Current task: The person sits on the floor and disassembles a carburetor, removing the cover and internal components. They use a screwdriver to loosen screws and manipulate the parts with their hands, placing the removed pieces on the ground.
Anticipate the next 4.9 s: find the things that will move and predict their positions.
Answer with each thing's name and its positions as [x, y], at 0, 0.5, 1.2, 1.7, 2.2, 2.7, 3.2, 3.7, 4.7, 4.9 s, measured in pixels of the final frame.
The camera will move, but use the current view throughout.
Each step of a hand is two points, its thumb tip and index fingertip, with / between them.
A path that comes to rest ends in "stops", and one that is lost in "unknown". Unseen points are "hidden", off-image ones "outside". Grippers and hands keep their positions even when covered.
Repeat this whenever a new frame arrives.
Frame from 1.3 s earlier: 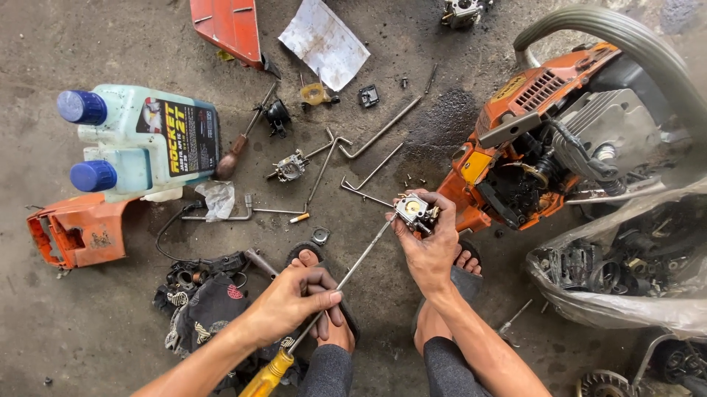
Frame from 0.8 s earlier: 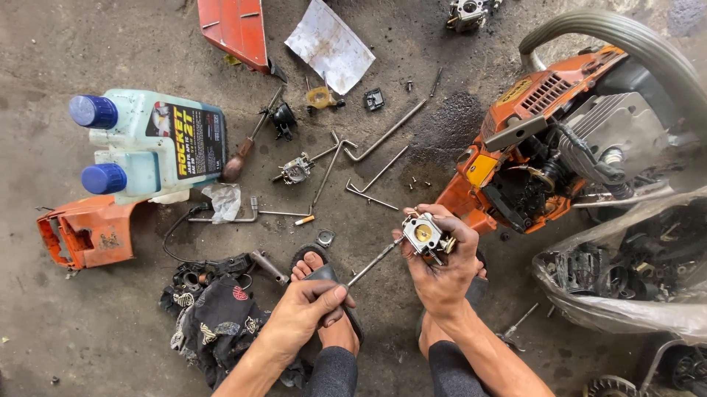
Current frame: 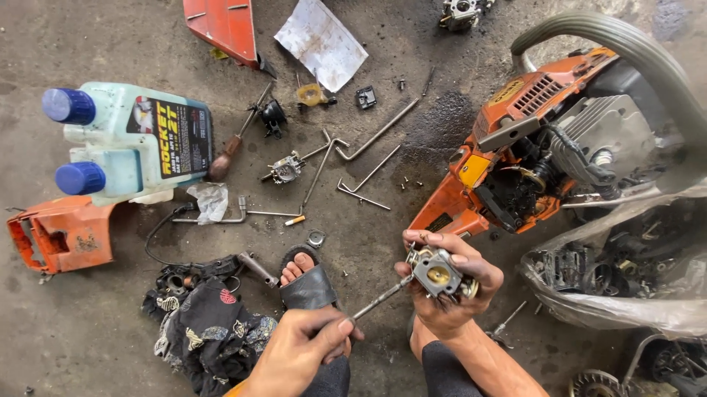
small metal carburetor: [440, 275] [426, 232] [470, 202] [504, 196] [500, 195] [432, 199] [417, 199] [417, 204] [414, 212] [420, 209]
long yellow-handled screwdriver: [337, 329] [279, 322] [325, 251] [332, 306] [351, 296] [337, 292] [323, 298] [323, 298] [325, 319] [320, 317]
left hand: [350, 320]/[359, 341] [349, 278]/[338, 265] [308, 293]/[306, 257] [300, 344]/[305, 309] [324, 334]/[326, 300] [346, 296]/[329, 296] [344, 303]/[331, 296] [329, 304]/[322, 306] [338, 310]/[326, 317] [342, 305]/[342, 308]
right hand: [404, 272]/[456, 266] [399, 237]/[437, 215] [441, 208]/[473, 184] [471, 196]/[515, 175] [467, 193]/[515, 174] [412, 201]/[436, 181] [401, 202]/[424, 180] [397, 205]/[420, 183] [392, 213]/[411, 189] [396, 211]/[417, 187]

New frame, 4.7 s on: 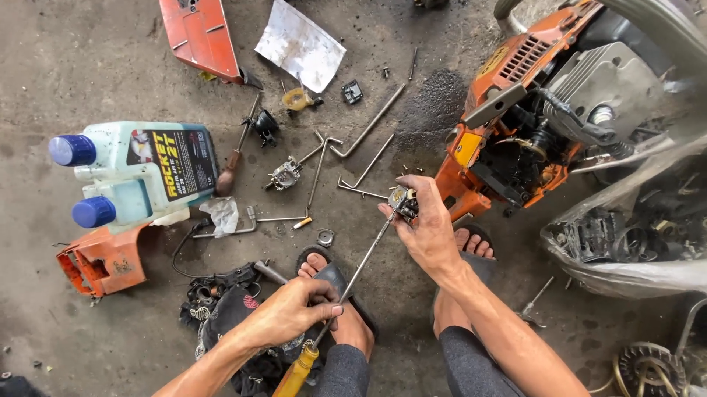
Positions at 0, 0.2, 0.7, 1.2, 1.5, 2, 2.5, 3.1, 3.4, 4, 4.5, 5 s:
small metal carburetor: [404, 203] [410, 200] [417, 194] [423, 183] [417, 194] [418, 198] [409, 200] [398, 204] [397, 205] [395, 208] stops
long yellow-handled screwdriver: [331, 319] [327, 317] [317, 287] [277, 302] [339, 312] [342, 306] [336, 302] [329, 313] [328, 313] [320, 307] [326, 296] [333, 297]
left hand: [343, 309]/[332, 317] [347, 303]/[348, 306] [329, 283]/[340, 251] [287, 314]/[293, 310] [332, 325]/[346, 304] [339, 314]/[349, 299] [345, 307]/[334, 316] [338, 315]/[327, 313] [336, 309]/[334, 322] [339, 305]/[325, 305] [338, 283]/[350, 286] [344, 274]/[360, 292]
right hand: [382, 207]/[398, 181] [386, 205]/[404, 178] [394, 197]/[412, 178] [400, 196]/[416, 161] [394, 203]/[409, 168] [395, 203]/[411, 172] [392, 198]/[408, 168] [385, 203]/[399, 173] [382, 204]/[396, 174] [381, 207]/[395, 175] stops

